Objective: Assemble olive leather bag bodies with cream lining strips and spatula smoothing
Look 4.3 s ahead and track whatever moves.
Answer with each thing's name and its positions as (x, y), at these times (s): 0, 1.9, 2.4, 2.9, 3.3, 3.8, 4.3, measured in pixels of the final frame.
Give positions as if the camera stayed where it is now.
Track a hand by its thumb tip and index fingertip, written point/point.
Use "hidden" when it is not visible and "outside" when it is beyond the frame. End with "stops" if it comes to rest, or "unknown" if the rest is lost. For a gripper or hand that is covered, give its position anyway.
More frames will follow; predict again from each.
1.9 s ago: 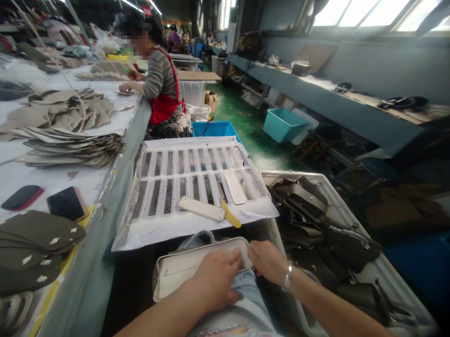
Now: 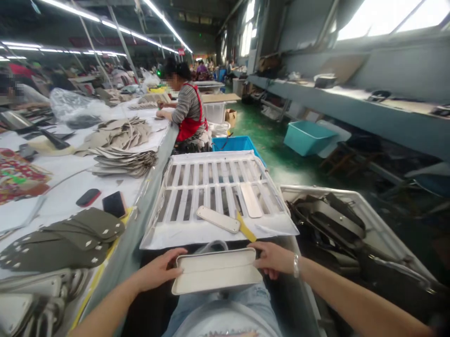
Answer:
left hand: (181, 271)/(189, 252) (205, 265)/(219, 260) (181, 267)/(195, 257) (178, 263)/(190, 254) (226, 296)/(231, 279) (234, 287)/(235, 291) (235, 286)/(234, 290)
right hand: (252, 264)/(247, 248) (222, 257)/(217, 258) (194, 259)/(199, 266) (215, 254)/(214, 259) (254, 275)/(248, 264) (256, 284)/(255, 286) (257, 286)/(256, 290)

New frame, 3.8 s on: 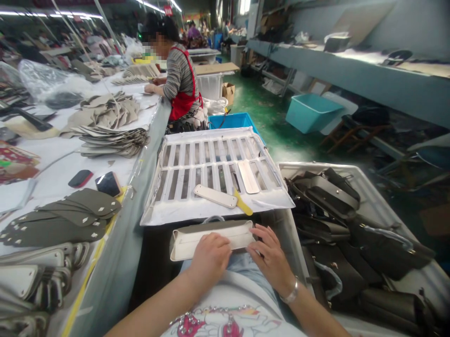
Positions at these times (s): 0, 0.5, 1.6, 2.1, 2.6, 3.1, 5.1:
olive leather bag with cream lining: (212, 241) (212, 241) (212, 240) (212, 239) (211, 237) (211, 235) (205, 234)
left hand: (230, 252)/(231, 255) (230, 251)/(229, 254) (230, 249)/(230, 249) (220, 249)/(221, 242) (210, 245)/(208, 251) (207, 241)/(207, 244) (161, 251)/(161, 245)

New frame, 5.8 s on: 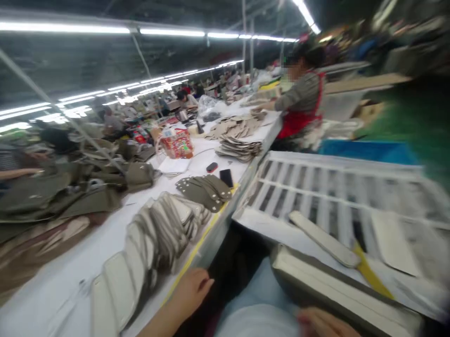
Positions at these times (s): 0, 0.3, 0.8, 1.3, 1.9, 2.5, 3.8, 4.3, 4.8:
olive leather bag with cream lining: (337, 293) (337, 293) (337, 293) (337, 293) (339, 297) (330, 296) (343, 312) (347, 299) (334, 301)
yellow plastic spatula: (371, 273) (371, 273) (368, 269) (439, 282) outside outside outside outside outside

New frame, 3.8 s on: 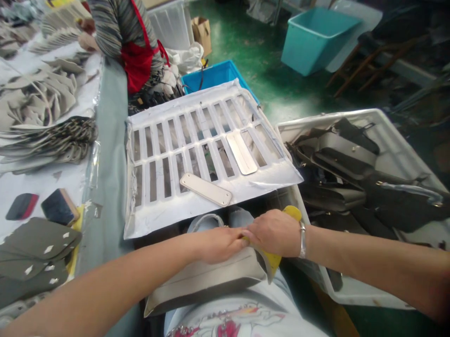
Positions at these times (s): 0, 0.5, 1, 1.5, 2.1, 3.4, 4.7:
olive leather bag with cream lining: (207, 277) (205, 264) (201, 271) (199, 272) (193, 273) (196, 270) (190, 282)
yellow plastic spatula: (274, 245) (306, 272) (305, 315) (293, 293) (283, 292) (310, 268) (272, 269)
left hand: (251, 244)/(257, 245) (251, 297)/(238, 226) (243, 272)/(242, 227) (239, 269)/(251, 230) (235, 261)/(256, 240) (244, 281)/(236, 235) (137, 300)/(148, 259)
right hand: (246, 234)/(256, 237) (281, 238)/(291, 259) (284, 294)/(278, 285) (270, 276)/(269, 272) (260, 270)/(260, 268) (279, 245)/(277, 229) (247, 246)/(249, 236)

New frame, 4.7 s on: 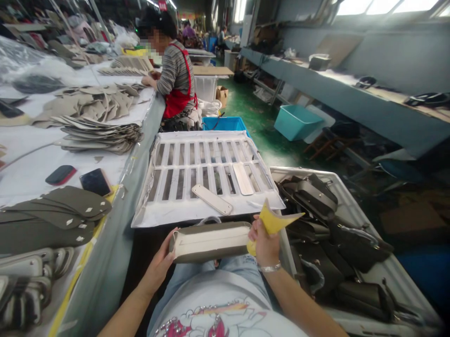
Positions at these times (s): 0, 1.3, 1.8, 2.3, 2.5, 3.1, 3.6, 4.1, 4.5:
olive leather bag with cream lining: (213, 242) (212, 239) (214, 238) (218, 237) (219, 236) (217, 233) (211, 235) (213, 241) (212, 242)
yellow plastic spatula: (271, 225) (185, 217) (179, 222) (174, 223) (176, 224) (186, 227) (220, 223) (223, 235) (227, 248)
left hand: (172, 250)/(175, 230) (157, 237)/(178, 230) (150, 240)/(182, 235) (159, 236)/(176, 232) (162, 243)/(176, 239) (167, 232)/(181, 236) (163, 228)/(180, 226) (170, 241)/(182, 227) (173, 235)/(182, 226)
right hand: (257, 217)/(255, 218) (166, 217)/(181, 214) (158, 228)/(172, 222) (156, 232)/(167, 224) (157, 234)/(166, 227) (167, 227)/(179, 226) (203, 214)/(214, 220) unknown

